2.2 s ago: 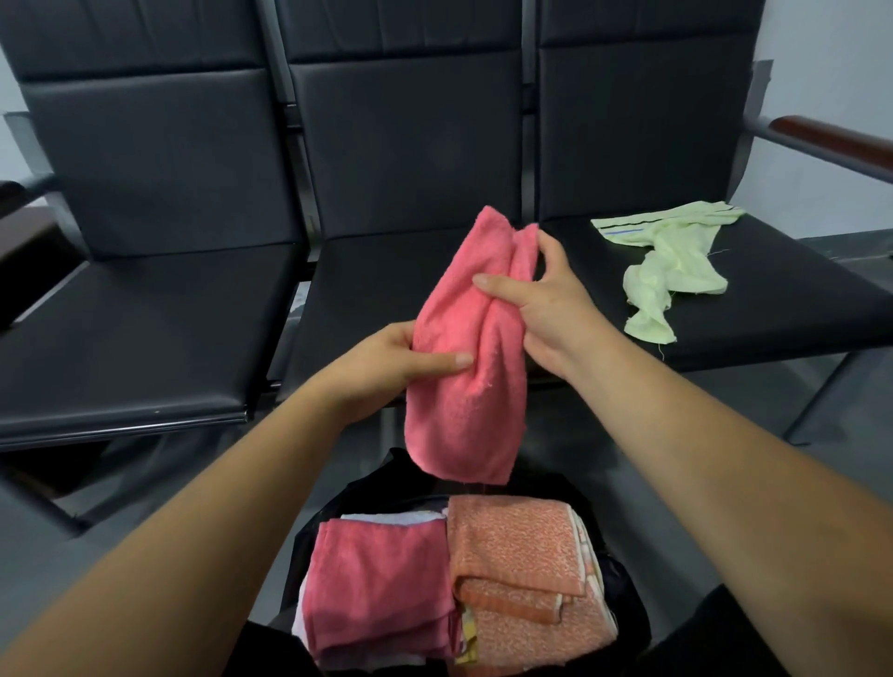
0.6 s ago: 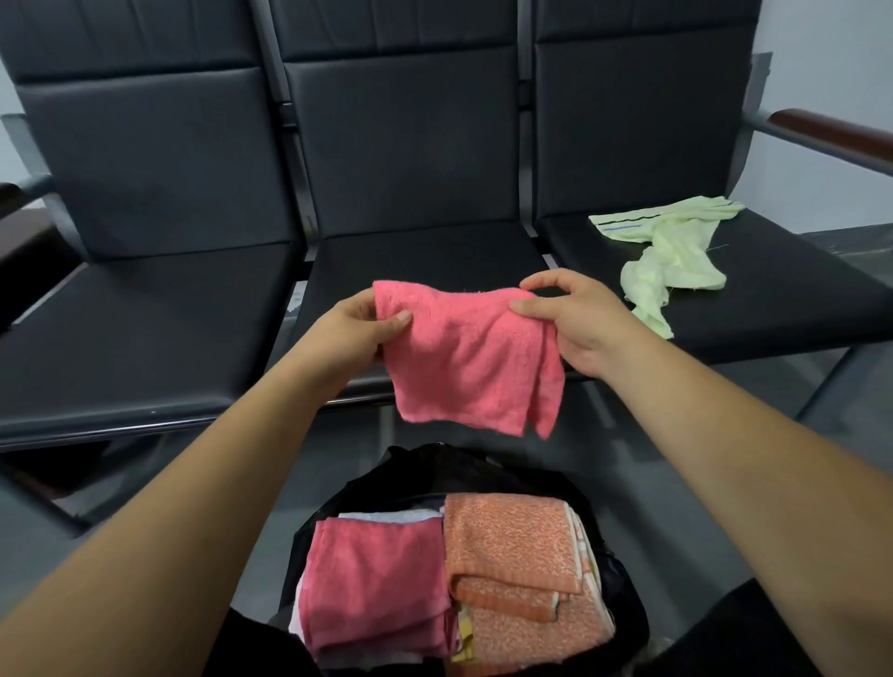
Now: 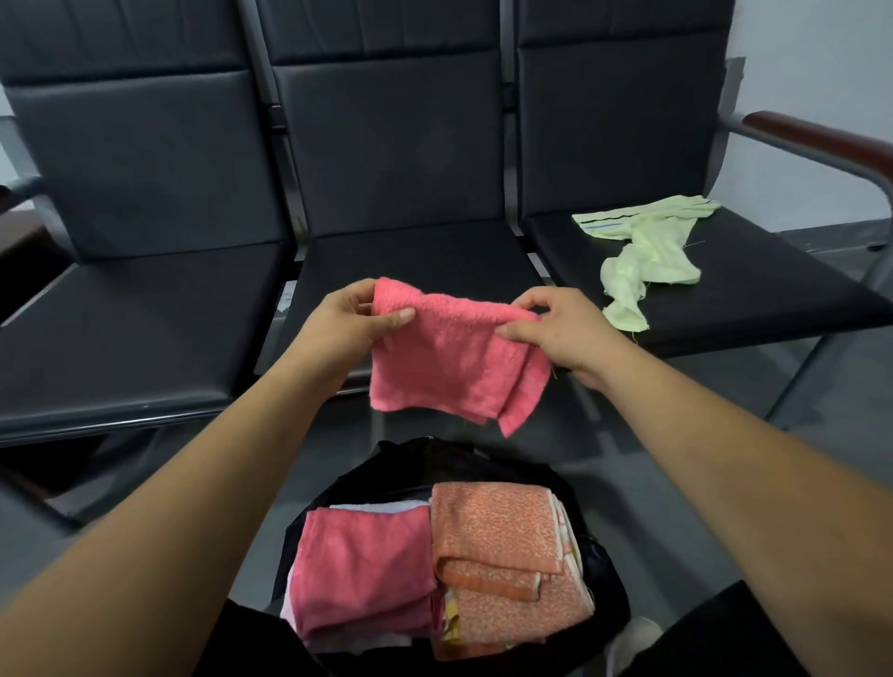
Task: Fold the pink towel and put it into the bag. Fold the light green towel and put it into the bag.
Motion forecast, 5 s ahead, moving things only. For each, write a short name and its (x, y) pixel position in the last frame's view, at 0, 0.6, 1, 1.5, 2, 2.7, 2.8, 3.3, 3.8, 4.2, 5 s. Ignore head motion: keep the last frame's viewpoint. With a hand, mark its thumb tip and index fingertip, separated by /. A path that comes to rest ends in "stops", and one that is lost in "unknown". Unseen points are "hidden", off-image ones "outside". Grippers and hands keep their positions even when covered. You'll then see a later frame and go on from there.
pink towel: (455, 355) (476, 364) (469, 352) (364, 515) (370, 556) (407, 518) (407, 518) hidden hidden hidden hidden
light green striped towel: (647, 253) (647, 253) (647, 253) (647, 253) (647, 253) (647, 253) (647, 253) (646, 256) (623, 274) (587, 290) (498, 168)
left hand: (414, 316)/(414, 298) (435, 326)/(426, 311) (401, 290)/(407, 272) (322, 484)/(321, 458) (327, 534)/(316, 508) (501, 308)/(506, 312) (538, 304)/(542, 309) (615, 321)/(608, 320) (562, 213)/(562, 196) (504, 158)/(508, 158) outside
right hand: (497, 334)/(505, 322) (519, 346)/(526, 302) (522, 297)/(538, 294) (406, 471)/(410, 467) (422, 494)/(414, 492) (617, 312)/(613, 316) (647, 302)/(645, 303) (637, 316)/(643, 323) (614, 217)/(624, 225) (551, 153)/(565, 131) outside

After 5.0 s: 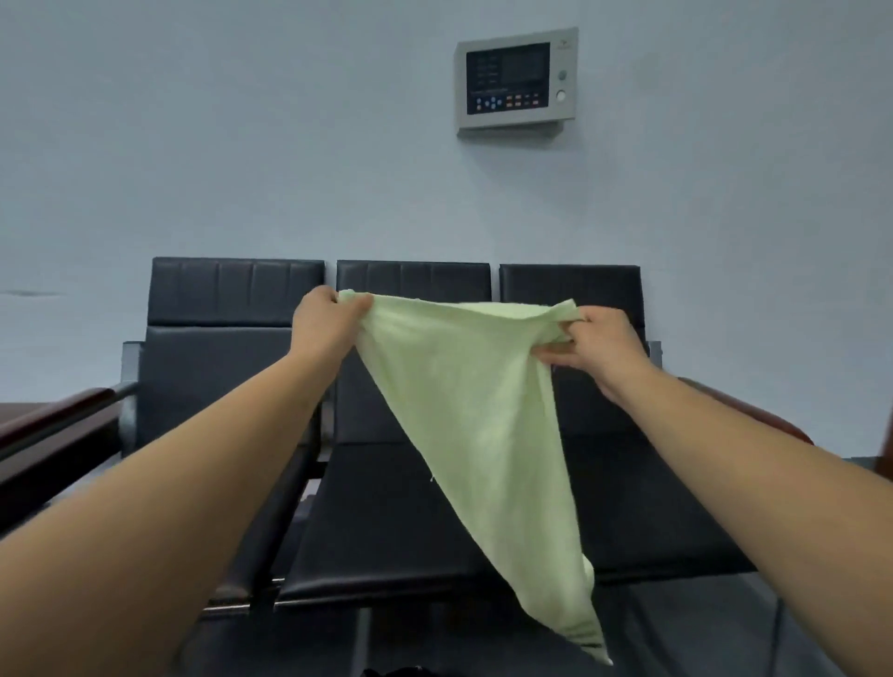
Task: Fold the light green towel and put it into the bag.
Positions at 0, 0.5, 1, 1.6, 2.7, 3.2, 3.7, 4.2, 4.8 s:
light green striped towel: (491, 426) (439, 494) (450, 496) (462, 511) (446, 458) (449, 490) (431, 534) (441, 542) (423, 558)
left hand: (365, 292)/(353, 312) (356, 301)/(345, 309) (369, 354)/(330, 362) (423, 350)/(428, 356) (420, 281)/(418, 287) (421, 330)/(414, 328) (445, 371)/(443, 381) (448, 479)/(457, 478) (415, 503)/(422, 486)
right hand: (565, 332)/(546, 330) (520, 352)/(514, 349) (556, 349)/(561, 350) (514, 341)/(496, 337) (516, 275)/(516, 273) (503, 348)/(500, 346) (450, 392)/(440, 392) (489, 439)/(487, 439) (446, 494)/(439, 494)

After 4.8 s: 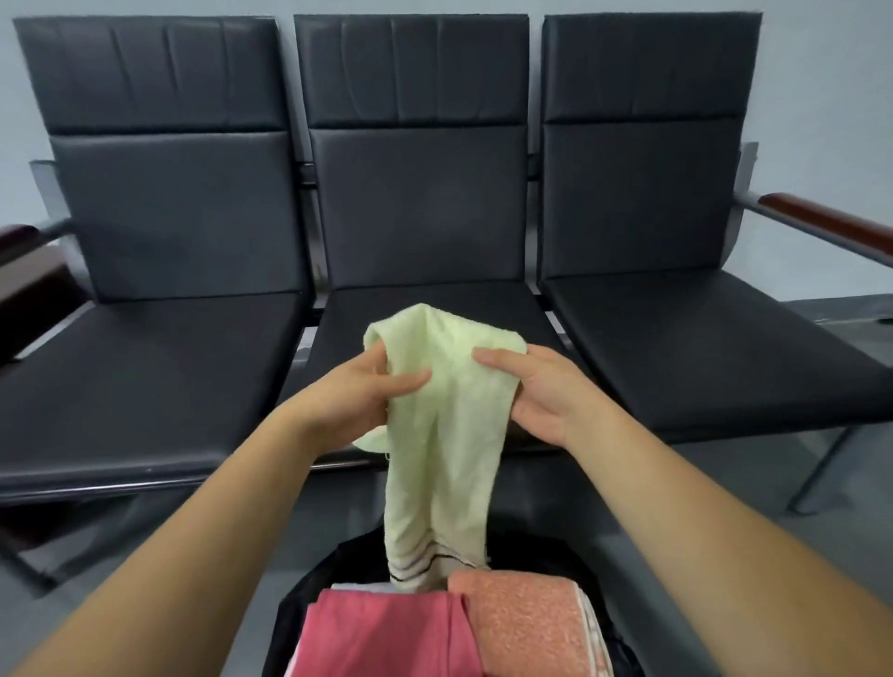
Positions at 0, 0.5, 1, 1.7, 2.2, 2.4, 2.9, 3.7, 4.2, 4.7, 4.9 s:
light green striped towel: (442, 426) (457, 443) (451, 453) (457, 424) (460, 428) (460, 419) (451, 402) (445, 323) (447, 419) stops
left hand: (430, 372)/(439, 347) (404, 352)/(423, 350) (375, 353)/(383, 369) (383, 329)/(391, 350) (373, 332)/(378, 344) (392, 352)/(399, 336) (385, 309)/(382, 313) (384, 300)/(380, 301) (393, 395)/(386, 405) (401, 344)/(388, 351) (414, 370)/(392, 376)
right hand: (474, 359)/(463, 355) (493, 342)/(479, 350) (506, 350)/(490, 351) (522, 327)/(508, 327) (520, 334)/(516, 332) (530, 329)/(522, 324) (520, 305)/(519, 302) (518, 297)/(519, 291) (505, 396)/(496, 393) (485, 355)/(489, 355) (484, 365)/(492, 364)

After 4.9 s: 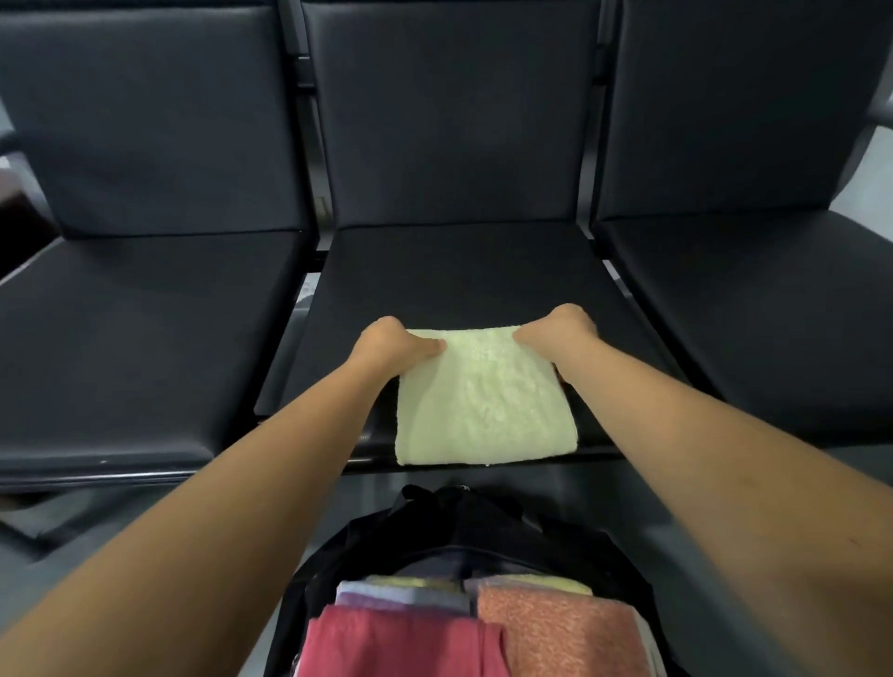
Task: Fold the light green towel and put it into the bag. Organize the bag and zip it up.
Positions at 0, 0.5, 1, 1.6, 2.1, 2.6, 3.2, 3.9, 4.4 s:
pink towel: (403, 648) (403, 648) (403, 648) (403, 648) (403, 648) outside outside outside (379, 672)
light green striped towel: (483, 398) (475, 392) (465, 550) outside outside outside outside (552, 643) (555, 623)
black duffel bag: (466, 593) (466, 593) (466, 593) (466, 593) (466, 593) (466, 593) (466, 593) outside outside
left hand: (440, 339)/(411, 346) (436, 342)/(426, 336) (410, 525)/(389, 515) (507, 633)/(494, 622) (537, 653)/(501, 588) outside/(446, 630) outside/(403, 625) (335, 576)/(319, 572) (308, 540)/(329, 544)
right hand: (531, 335)/(541, 333) (514, 345)/(515, 351) (529, 504)/(530, 479) (604, 665)/(602, 631) outside/(646, 611) outside/(540, 644) outside/(436, 624) outside/(418, 609) (408, 674)/(423, 590)

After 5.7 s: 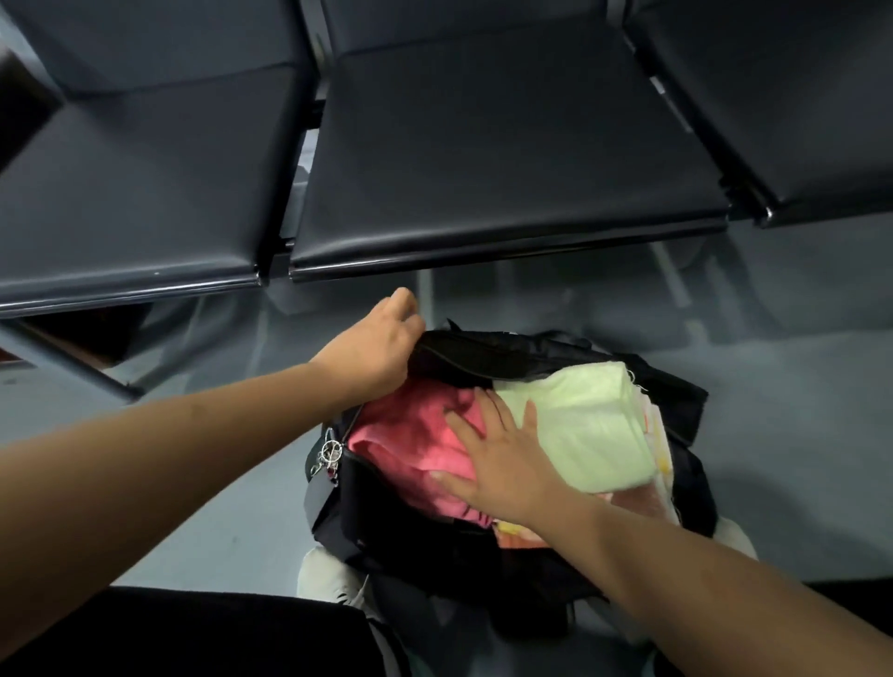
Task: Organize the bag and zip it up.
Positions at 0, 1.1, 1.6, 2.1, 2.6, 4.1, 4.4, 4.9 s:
pink towel: (419, 444) (478, 416) stops
light green striped towel: (583, 426) (580, 460) (590, 446) (593, 445) (532, 405) stops
left hand: (389, 349)/(405, 345) (428, 428)/(419, 424) (442, 541)/(445, 512) (428, 561)/(416, 554) (437, 477)/(446, 470) (549, 438)/(537, 441) (485, 406)/(465, 407) (467, 390)/(468, 390)
right hand: (432, 472)/(450, 415) (522, 476)/(535, 434) (536, 523)/(474, 454) (525, 514)/(474, 450) (534, 522)/(552, 524) (601, 420)/(623, 434) (603, 422)/(612, 421) (593, 420)/(606, 428)

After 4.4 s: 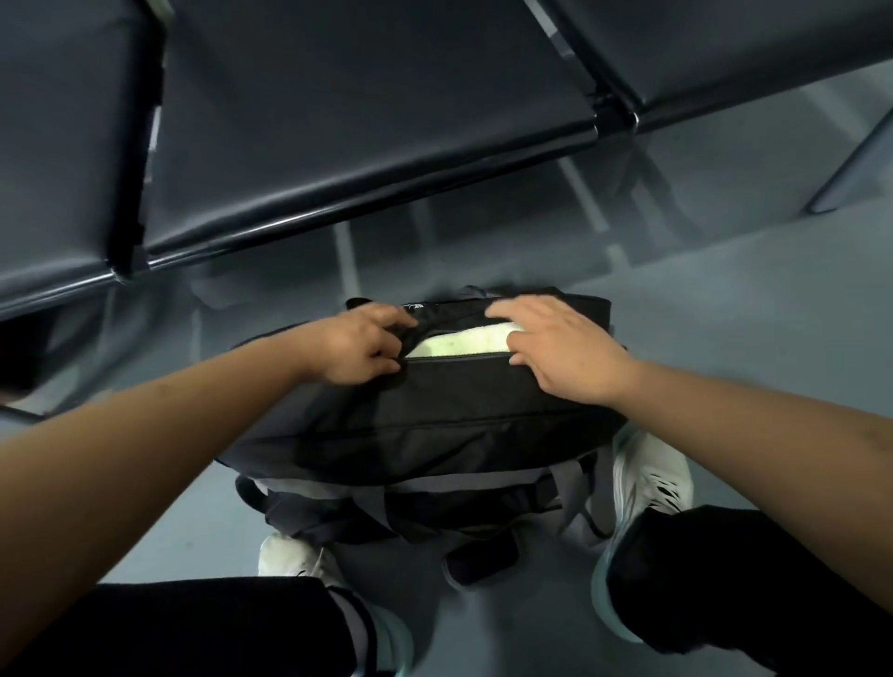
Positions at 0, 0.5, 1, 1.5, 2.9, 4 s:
black duffel bag: (426, 416) (430, 416) (430, 415) (437, 417) (464, 423) (458, 397)
left hand: (397, 367)/(380, 371) (385, 354)/(389, 354) (361, 351)/(365, 354) (400, 356)/(403, 343) (517, 324)/(527, 330) (594, 388)/(578, 371)
right hand: (515, 361)/(524, 358) (508, 361)/(521, 366) (507, 360)/(518, 366) (507, 359)/(506, 363) (618, 357)/(597, 357) (627, 373)/(617, 364)

